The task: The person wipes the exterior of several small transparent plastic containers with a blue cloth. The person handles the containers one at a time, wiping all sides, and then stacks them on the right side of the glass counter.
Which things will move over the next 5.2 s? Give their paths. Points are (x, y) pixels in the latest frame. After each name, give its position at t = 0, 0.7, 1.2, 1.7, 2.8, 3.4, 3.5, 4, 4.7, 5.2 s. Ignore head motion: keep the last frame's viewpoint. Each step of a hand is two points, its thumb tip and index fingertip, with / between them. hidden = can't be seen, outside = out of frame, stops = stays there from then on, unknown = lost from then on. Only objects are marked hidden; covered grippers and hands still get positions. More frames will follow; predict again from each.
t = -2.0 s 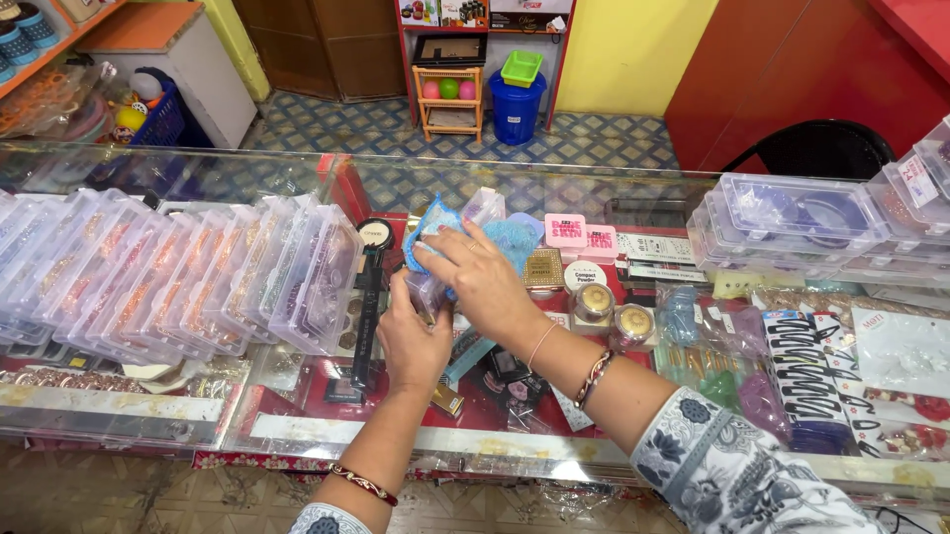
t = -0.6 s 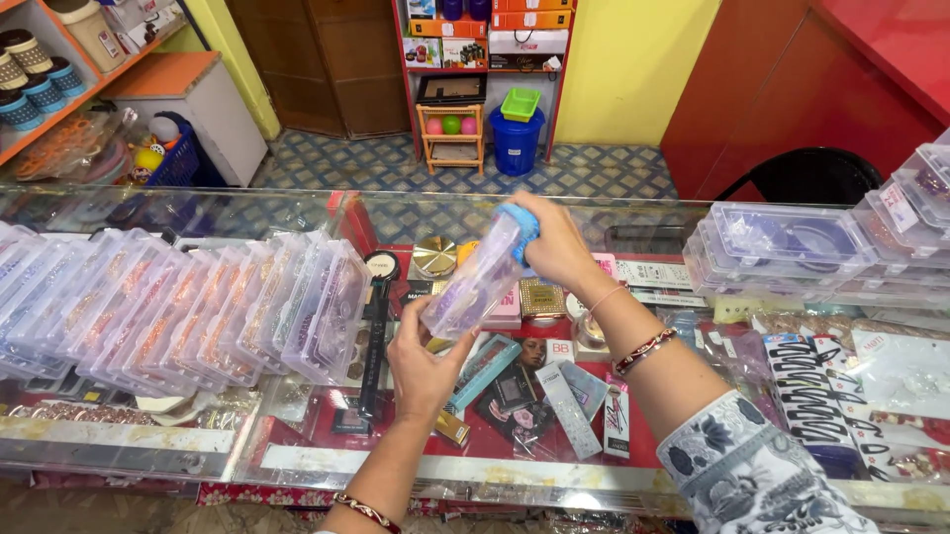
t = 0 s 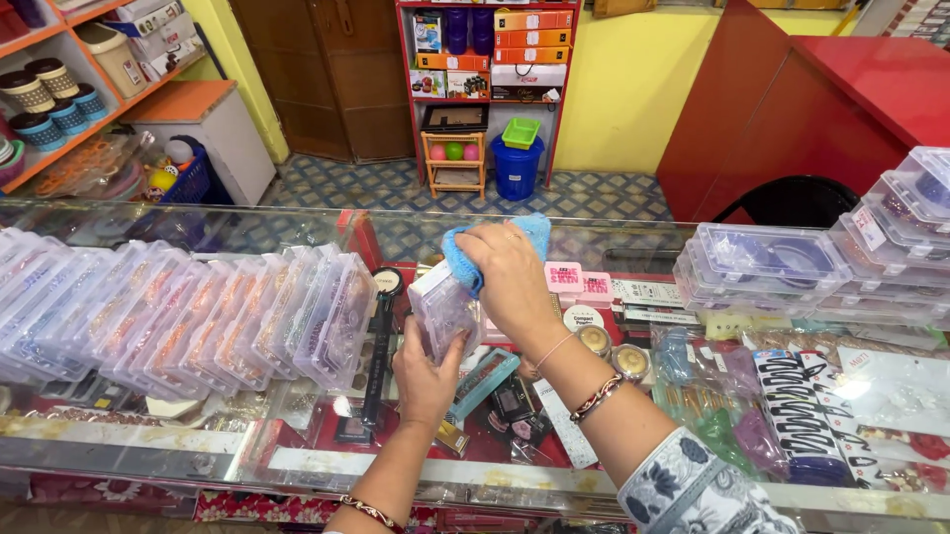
blue cleaning cloth: (482, 245) (455, 261) (463, 267) (514, 267) (502, 281) (507, 275) (554, 250) (542, 292) (520, 281) (518, 287)
clear plastic box of lilac bangles: (447, 307) (430, 311) (437, 302) (446, 323) (441, 328) (468, 318) (483, 307) (475, 312) (489, 322) (485, 322)
left hand: (463, 333)/(436, 321) (463, 338)/(432, 319) (460, 339)/(434, 321) (463, 343)/(419, 304) (460, 342)/(432, 314) (465, 339)/(437, 315) (465, 338)/(437, 314) (457, 331)/(415, 293) (494, 370)/(449, 311) (492, 366)/(441, 310)
right hand: (476, 265)/(457, 237) (453, 283)/(436, 250) (474, 287)/(463, 245) (474, 295)/(463, 282) (460, 331)/(443, 294) (536, 285)/(513, 253) (562, 268)/(548, 240) (564, 301)/(557, 275) (495, 301)/(496, 267) (497, 305)/(504, 266)

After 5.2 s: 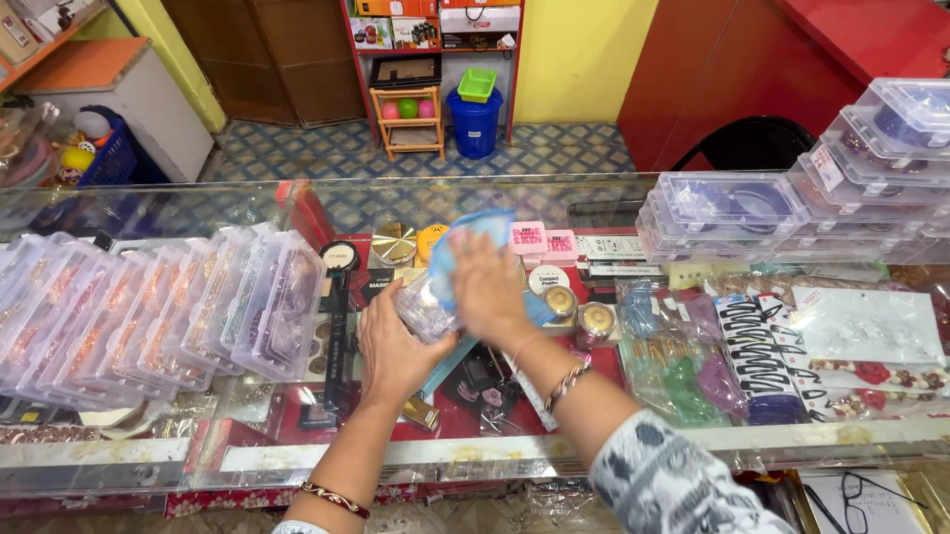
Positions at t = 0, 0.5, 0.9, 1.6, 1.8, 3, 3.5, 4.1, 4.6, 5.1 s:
blue cleaning cloth: (475, 255) (448, 292) (491, 266) (507, 288) (507, 282) (522, 277) (537, 268) (538, 238) (575, 309) (603, 343)
clear plastic box of lilac bangles: (442, 294) (457, 295) (481, 321) (458, 305) (461, 307) (499, 297) (518, 299) (634, 243) (756, 161) outside
left hand: (453, 338)/(396, 284) (448, 331)/(391, 278) (480, 375)/(421, 283) (435, 324)/(437, 287) (444, 327)/(441, 295) (442, 320)/(439, 299) (464, 323)/(470, 252) (499, 260)/(511, 256) (564, 203)/(555, 179) (693, 222)/(693, 164)
right hand: (454, 275)/(459, 234) (440, 320)/(443, 276) (456, 293)/(496, 244) (481, 327)/(497, 265) (498, 344)/(483, 263) (485, 318)/(463, 261) (537, 299)/(532, 245) (537, 309)/(530, 240) (539, 335)/(552, 285) (710, 260)/(766, 204)

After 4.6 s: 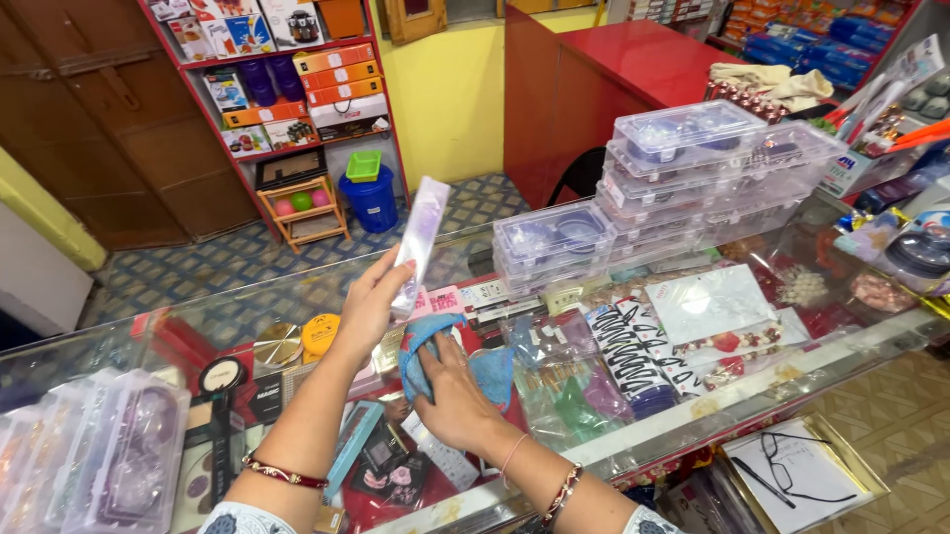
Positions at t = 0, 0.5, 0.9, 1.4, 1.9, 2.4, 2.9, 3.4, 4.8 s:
blue cleaning cloth: (445, 363) (478, 388) (478, 388) (478, 388) (498, 356) (413, 367) (235, 400) (298, 378) (290, 375)
clear plastic box of lilac bangles: (420, 242) (540, 221) (575, 217) (574, 222) (551, 222) stops
clear plastic box of dark purple bangles: (138, 452) (138, 452) (138, 452) (138, 452) (138, 452) (310, 345) (253, 409) (328, 359) (320, 353)
left hand: (409, 269)/(404, 247) (524, 260)/(514, 211) (550, 250)/(555, 203) (545, 261)/(549, 209) (472, 291)/(457, 246) (333, 391)/(305, 339) (254, 418)/(237, 398) (313, 418)/(238, 383) (312, 405)/(217, 376)
right hand: (420, 396)/(424, 345) (548, 289)/(576, 232) (563, 284)/(585, 237) (550, 301)/(566, 256) (470, 392)/(459, 345) (424, 369)/(400, 336) (252, 403)/(242, 380) (268, 420)/(260, 391) (269, 400)/(254, 373)

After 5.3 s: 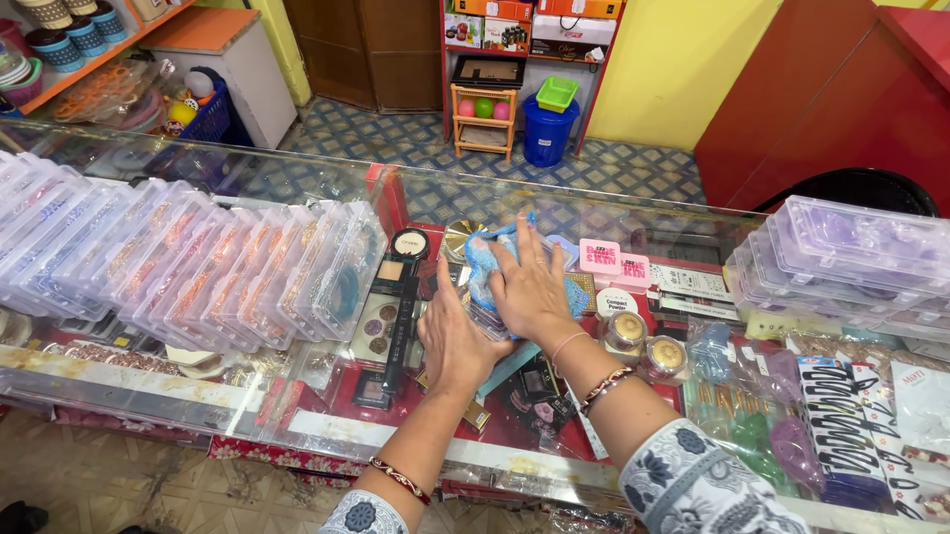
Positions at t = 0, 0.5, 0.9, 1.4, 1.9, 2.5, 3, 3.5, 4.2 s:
blue cleaning cloth: (502, 267) (496, 296) (495, 277) (498, 262) (524, 253) (513, 253) (499, 290) (503, 261) (538, 232)
clear plastic box of dark purple bangles: (508, 289) (519, 273) (518, 277) (508, 289) (505, 290) (502, 287) (517, 268) (501, 286) (501, 282)
left hand: (520, 343)/(438, 257) (490, 316)/(431, 256) (497, 319)/(434, 257) (517, 341)/(434, 257) (520, 340)/(434, 256) (515, 336)/(435, 259) (496, 317)/(439, 253) (505, 329)/(435, 257) (519, 348)/(468, 252)
right hand: (494, 274)/(494, 242) (472, 303)/(469, 263) (470, 285)/(473, 249) (482, 272)/(486, 240) (510, 261)/(512, 227) (499, 266)/(502, 232) (474, 307)/(467, 271) (484, 280)/(486, 242) (536, 233)/(545, 238)

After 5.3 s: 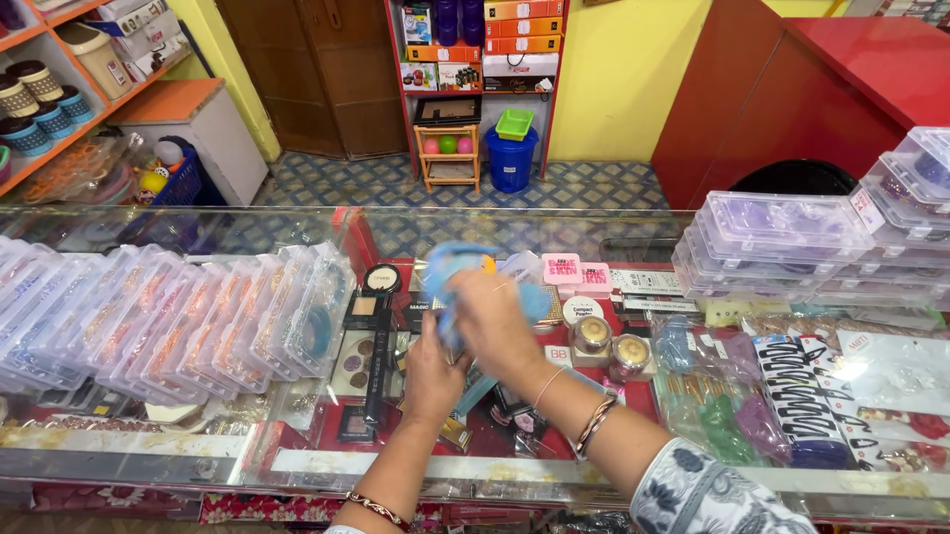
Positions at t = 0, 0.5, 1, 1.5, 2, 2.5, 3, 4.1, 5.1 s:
blue cleaning cloth: (468, 279) (495, 257) (480, 270) (486, 265) (480, 273) (511, 250) (475, 266) (499, 295) (495, 289)
left hand: (471, 351)/(454, 323) (476, 342)/(445, 319) (475, 345)/(445, 318) (474, 344)/(444, 319) (474, 343)/(442, 318) (485, 343)/(457, 318) (483, 302)/(477, 272) (487, 313)/(461, 284) (475, 347)/(449, 316)
right hand: (462, 314)/(453, 288) (504, 280)/(499, 271) (486, 286)/(487, 275) (482, 279)/(482, 270) (478, 286)/(477, 274) (529, 230)/(527, 237) (482, 255)/(489, 243) (506, 260)/(499, 258) (492, 327)/(470, 295)

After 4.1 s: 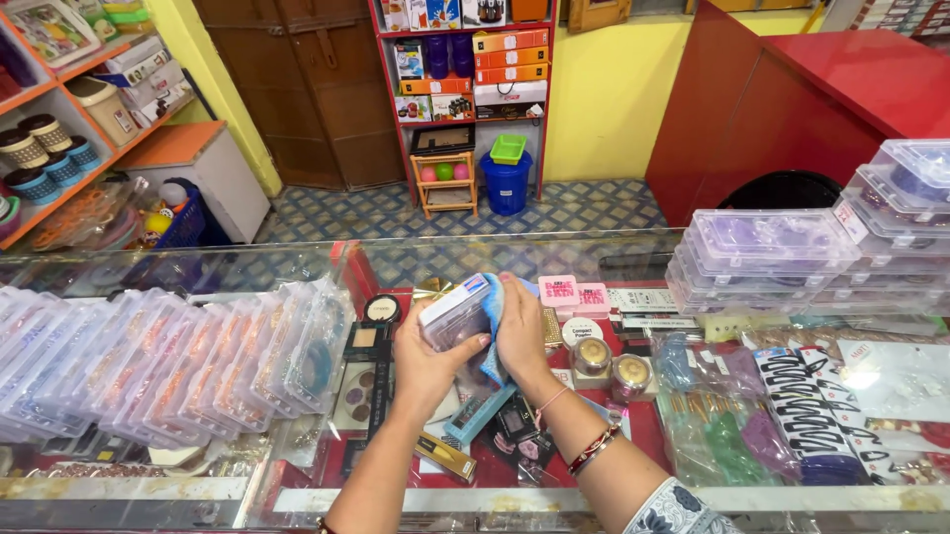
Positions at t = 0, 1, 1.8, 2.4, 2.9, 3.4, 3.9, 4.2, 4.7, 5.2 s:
blue cleaning cloth: (497, 319) (493, 314) (492, 362) (510, 323) (531, 302) (502, 323) (480, 336) (525, 296) (549, 324) (601, 329)
clear plastic box of dark purple bangles: (463, 323) (470, 335) (508, 329) (496, 337) (488, 341) (488, 342) (508, 320) (487, 343) (494, 334) (492, 330)
left hand: (486, 338)/(459, 310) (475, 372)/(449, 342) (489, 385)/(446, 332) (485, 392)/(425, 325) (497, 392)/(422, 323) (490, 390)/(424, 325) (467, 377)/(425, 319) (497, 394)/(427, 322) (499, 391)/(428, 325) (493, 377)/(414, 326)
right hand: (503, 284)/(496, 281) (491, 352)/(468, 321) (462, 375)/(454, 341) (471, 342)/(476, 301) (507, 310)/(504, 282) (478, 335)/(468, 307) (460, 358)/(451, 330) (502, 300)/(501, 276) (532, 302)/(540, 294) (562, 348)/(566, 312)

